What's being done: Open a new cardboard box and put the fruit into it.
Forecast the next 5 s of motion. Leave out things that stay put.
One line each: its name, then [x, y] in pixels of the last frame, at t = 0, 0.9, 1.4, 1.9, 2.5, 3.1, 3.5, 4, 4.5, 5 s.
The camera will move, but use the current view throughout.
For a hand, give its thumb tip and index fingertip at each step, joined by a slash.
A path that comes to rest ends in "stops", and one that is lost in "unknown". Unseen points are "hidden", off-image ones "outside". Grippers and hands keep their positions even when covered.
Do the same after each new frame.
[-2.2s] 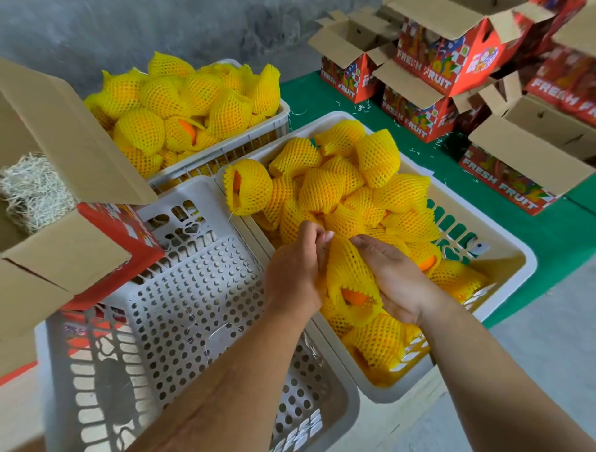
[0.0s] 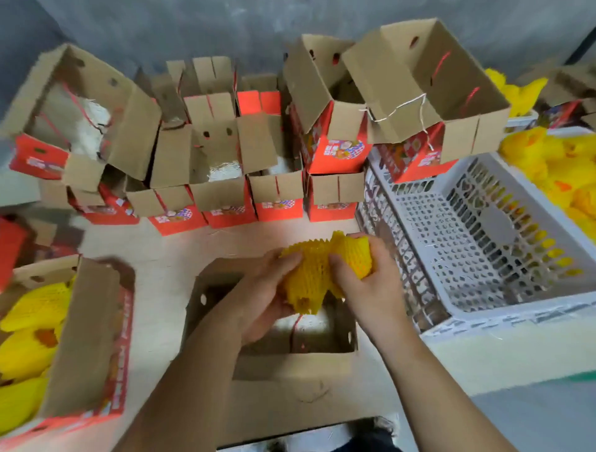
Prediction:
open red cardboard fruit box: [272, 322] [272, 322] [272, 322] [279, 311] [284, 327] [281, 326] [289, 323] [289, 315] [262, 312] [262, 312]
fruit in yellow foam net: [305, 275] [259, 309] [241, 322] stops
fruit in yellow foam net: [351, 258] [268, 315] [273, 321] stops
right hand: [332, 258]/[342, 242] [260, 317]/[278, 300] [310, 291]/[301, 291] [329, 271]/[320, 275] [307, 273]/[286, 283] [255, 220]/[254, 213] [320, 230]/[316, 222] [286, 221]/[286, 201] [383, 217]/[377, 209] [594, 206]/[586, 200]

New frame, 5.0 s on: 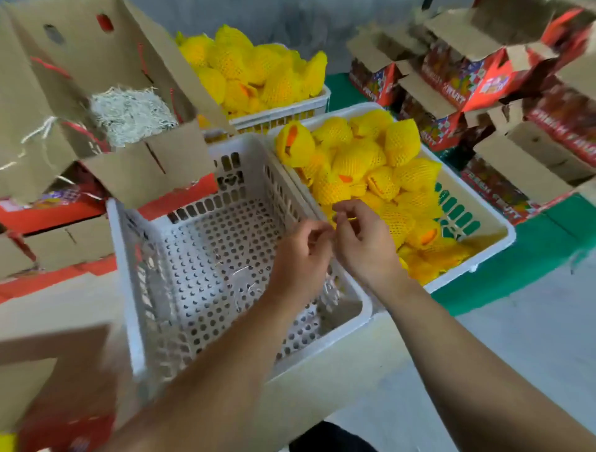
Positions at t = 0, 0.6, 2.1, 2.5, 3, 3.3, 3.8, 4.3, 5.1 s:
fruit in yellow foam net: hidden [338, 180] [317, 187] [73, 332] outside outside outside hidden hidden
fruit in yellow foam net: hidden [390, 197] [364, 186] [148, 309] outside outside outside outside outside
left hand: [329, 231]/[333, 229] [381, 189]/[359, 188] [337, 188]/[310, 173] [35, 348]/[108, 308] outside outside outside outside outside
right hand: [341, 215]/[334, 208] [368, 202]/[388, 196] [355, 195]/[368, 174] [147, 329]/[163, 268] outside outside outside outside outside

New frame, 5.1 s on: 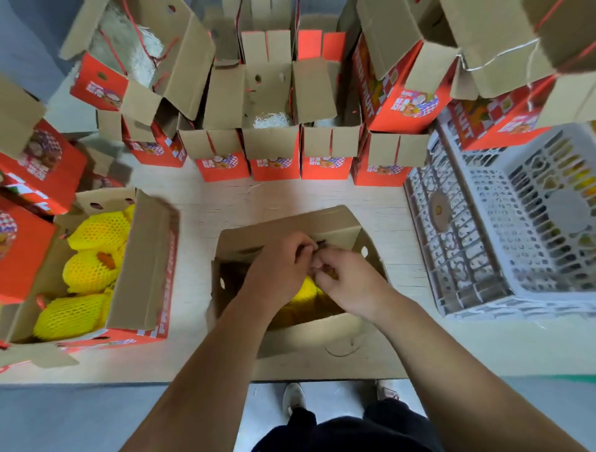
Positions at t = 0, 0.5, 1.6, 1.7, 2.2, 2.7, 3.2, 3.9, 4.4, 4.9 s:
fruit in yellow foam net: hidden hidden outside outside outside outside outside [298, 248] [298, 283] [294, 283]
fruit in yellow foam net: outside outside outside outside outside outside outside [357, 239] [325, 288] [329, 276]
left hand: [310, 246]/[317, 248] outside outside outside outside outside outside [313, 254]/[288, 234] [305, 305]/[308, 294] [283, 307]/[287, 288]
right hand: [316, 275]/[313, 278] outside outside outside outside outside outside [350, 252]/[362, 223] [333, 303]/[327, 281] [334, 305]/[330, 298]

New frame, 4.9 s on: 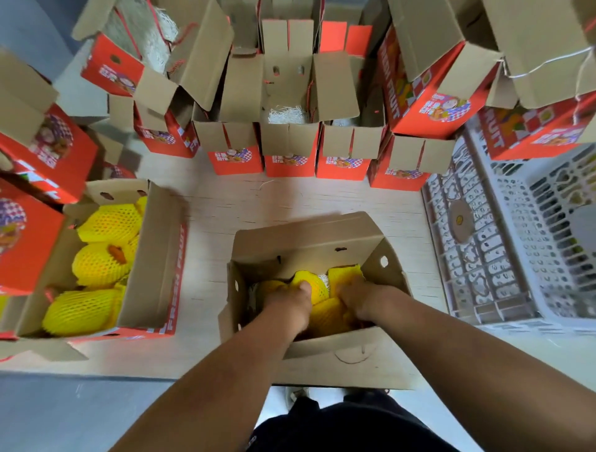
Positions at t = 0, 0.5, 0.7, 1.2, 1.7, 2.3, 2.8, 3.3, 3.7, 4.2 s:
fruit in yellow foam net: hidden hidden hidden hidden outside outside outside outside [484, 223] [288, 265]
fruit in yellow foam net: outside outside outside outside outside outside outside outside [568, 241] [331, 275]
left hand: [296, 311]/[300, 292] [355, 274]/[354, 280] [497, 231]/[491, 227] outside outside outside outside outside [490, 220]/[479, 213] [296, 255]/[283, 255]
right hand: [349, 313]/[344, 305] [361, 286]/[350, 279] [496, 254]/[495, 233] outside outside outside outside outside [581, 236]/[547, 226] [323, 273]/[335, 269]

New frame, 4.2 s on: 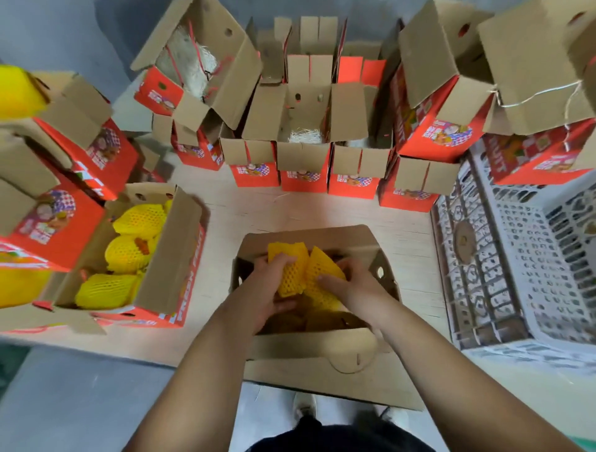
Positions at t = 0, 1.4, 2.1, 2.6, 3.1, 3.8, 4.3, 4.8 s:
fruit in yellow foam net: [288, 267] [300, 292] hidden hidden hidden hidden hidden hidden
fruit in yellow foam net: [325, 278] [328, 291] hidden hidden hidden hidden hidden hidden
fruit in yellow foam net: hidden hidden hidden hidden outside outside outside [403, 288]
fruit in yellow foam net: outside outside outside outside outside outside outside [460, 290]
left hand: [295, 257]/[284, 257] [292, 263]/[285, 261] outside outside outside outside outside [428, 285]/[403, 263]
right hand: [317, 274]/[330, 273] [335, 279]/[337, 270] outside outside outside outside outside [445, 284]/[441, 271]

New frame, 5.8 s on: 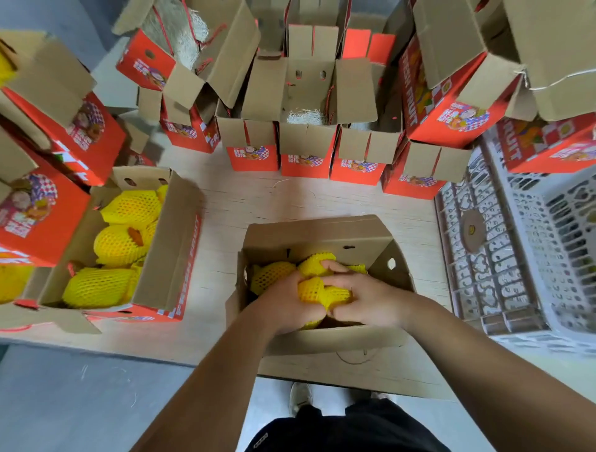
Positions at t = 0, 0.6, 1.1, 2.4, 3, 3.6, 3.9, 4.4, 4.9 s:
left hand: [328, 308]/[327, 281] [315, 315]/[310, 287] [274, 297]/[275, 293] outside outside outside outside outside outside
right hand: [330, 313]/[311, 282] [343, 299]/[349, 257] [335, 293]/[344, 286] outside outside outside outside outside outside

